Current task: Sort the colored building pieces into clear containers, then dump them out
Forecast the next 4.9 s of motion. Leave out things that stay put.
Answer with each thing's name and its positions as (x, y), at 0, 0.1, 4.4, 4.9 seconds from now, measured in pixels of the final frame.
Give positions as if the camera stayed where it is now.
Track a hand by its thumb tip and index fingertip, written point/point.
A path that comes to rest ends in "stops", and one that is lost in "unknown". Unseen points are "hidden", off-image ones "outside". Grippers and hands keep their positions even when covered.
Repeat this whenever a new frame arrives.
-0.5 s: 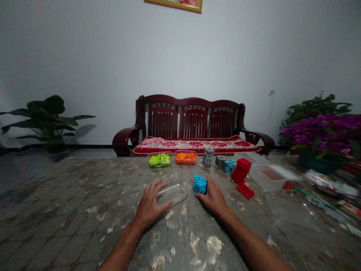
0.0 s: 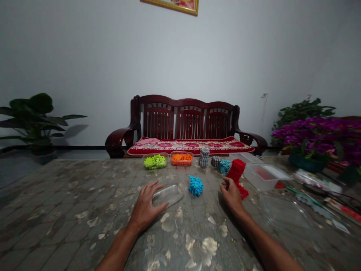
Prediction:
clear plastic container: (168, 196) (168, 195) (170, 195) (177, 206)
stack of teal building pieces: (225, 166) (225, 166) hidden (210, 194)
left hand: (162, 200)/(163, 188) (163, 200)/(163, 188) (163, 204)/(164, 186) (169, 218)/(174, 194)

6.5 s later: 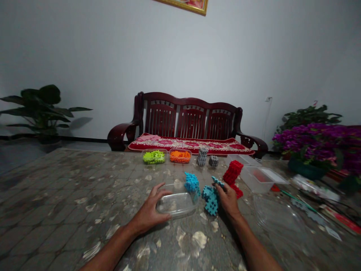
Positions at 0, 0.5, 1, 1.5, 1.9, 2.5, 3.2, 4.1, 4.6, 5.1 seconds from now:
stack of teal building pieces: (212, 197) (212, 196) (209, 193) (209, 193) (209, 193) (209, 193) (209, 193) (209, 193) (208, 192) (207, 191)
teal square frame piece: hidden hidden hidden hidden (177, 196) (170, 203) (170, 203) (170, 203) (170, 203) hidden
teal square grid piece: hidden (220, 226) (220, 226) (220, 226) (219, 225) (218, 224) (212, 203) (174, 189) stops
teal square grid piece: hidden hidden hidden hidden hidden hidden hidden (216, 210) (201, 192) (159, 192)
left hand: (166, 215)/(171, 195) (165, 215)/(171, 196) (167, 217)/(172, 193) (169, 221)/(172, 188) (171, 220)/(172, 186) (170, 211)/(175, 191) (170, 216)/(174, 189) (166, 211)/(172, 188) (166, 213)/(172, 187) (164, 211)/(170, 185)
right hand: (216, 183)/(212, 183) (221, 192)/(219, 183) (214, 203)/(219, 190) (214, 201)/(213, 183) (184, 207)/(175, 186) (223, 219)/(218, 205) (221, 214)/(213, 191) (230, 225)/(218, 208) (215, 207)/(207, 193) (202, 188)/(202, 172)

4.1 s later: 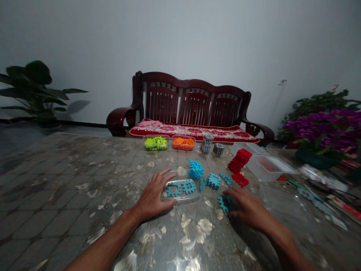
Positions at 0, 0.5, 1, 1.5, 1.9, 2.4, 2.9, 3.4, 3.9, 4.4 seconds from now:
clear plastic container: (182, 190) (182, 190) (180, 188) (176, 188) (172, 183) stops
stack of teal building pieces: (213, 181) (212, 179) (211, 178) (210, 177) (206, 170) hidden hidden hidden hidden hidden
teal square grid piece: (226, 202) (211, 185) (163, 184) stops
teal square grid piece: hidden hidden hidden hidden hidden (207, 169) (194, 171) (179, 183) stops
solid teal square piece: hidden hidden hidden hidden hidden hidden hidden hidden (206, 169) (186, 170)
left hand: (169, 199)/(176, 176) (170, 200)/(175, 175) (168, 198)/(173, 173) (163, 197)/(169, 172) (160, 195)/(165, 170) (166, 195)/(165, 167) stops
right hand: (235, 212)/(223, 196) (221, 196)/(213, 182) (207, 176)/(207, 161) (210, 182)/(209, 170) (205, 173)/(205, 160) (207, 172)/(209, 161) (194, 175)/(195, 160) (209, 167)/(209, 160) (208, 173)/(208, 160) (186, 176)/(185, 159)

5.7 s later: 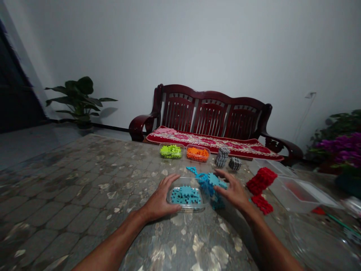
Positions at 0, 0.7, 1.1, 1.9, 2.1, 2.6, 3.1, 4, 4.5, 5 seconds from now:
solid teal square piece: (215, 180) (195, 196) (195, 196) (195, 196) (195, 196) (195, 196) hidden hidden hidden hidden
solid teal square piece: hidden (219, 185) (222, 181) (177, 195) (177, 195) (177, 195) hidden hidden hidden hidden
solid teal square piece: hidden hidden hidden hidden (220, 185) (221, 185) (200, 183) (193, 191) hidden hidden
teal triangle piece: (218, 203) (218, 203) (218, 203) (218, 203) (218, 203) (218, 203) (217, 203) (215, 202) (218, 202) (221, 196)
right hand: (215, 186)/(215, 171) (223, 188)/(222, 176) (223, 187)/(223, 173) (220, 177)/(218, 170) (226, 186)/(221, 177) (222, 188)/(223, 177) (205, 188)/(203, 173) (212, 191)/(212, 176) (224, 197)/(221, 197) (228, 200)/(223, 195)

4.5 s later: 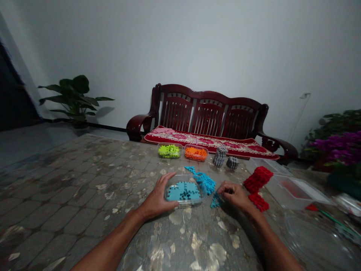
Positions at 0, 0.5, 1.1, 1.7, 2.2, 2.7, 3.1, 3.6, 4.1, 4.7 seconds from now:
teal triangle piece: (216, 201) (219, 195) (222, 186) (186, 191) hidden hidden hidden hidden hidden hidden
small bright blue piece: (191, 169) (191, 169) (191, 169) (191, 169) (191, 169) (191, 169) (191, 169) (189, 169) (194, 157) (181, 184)
right hand: (222, 195)/(219, 196) (226, 198)/(220, 194) (229, 192)/(221, 180) (196, 193)/(188, 186) (217, 179)/(214, 174) (212, 191)/(209, 176) (205, 176)/(204, 169) (192, 172)/(188, 165) (196, 161)/(194, 159) (190, 179)/(188, 174)

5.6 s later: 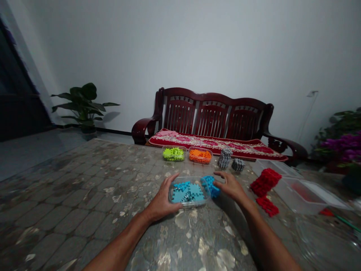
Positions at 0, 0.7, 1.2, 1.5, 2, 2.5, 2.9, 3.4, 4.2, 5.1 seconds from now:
bright blue square frame piece: hidden (207, 179) (209, 171) (187, 183) (178, 195) (178, 195) (178, 195) hidden hidden hidden
bright blue square piece: hidden hidden hidden hidden hidden (213, 183) (211, 174) (186, 187) hidden hidden
right hand: (214, 182)/(214, 174) (208, 180)/(208, 177) (211, 175)/(210, 170) (195, 187)/(191, 177) (191, 191)/(186, 188) (212, 183)/(214, 177) (213, 179)/(212, 172) (194, 184)/(190, 175) (238, 206)/(230, 186) (218, 185)/(211, 174)

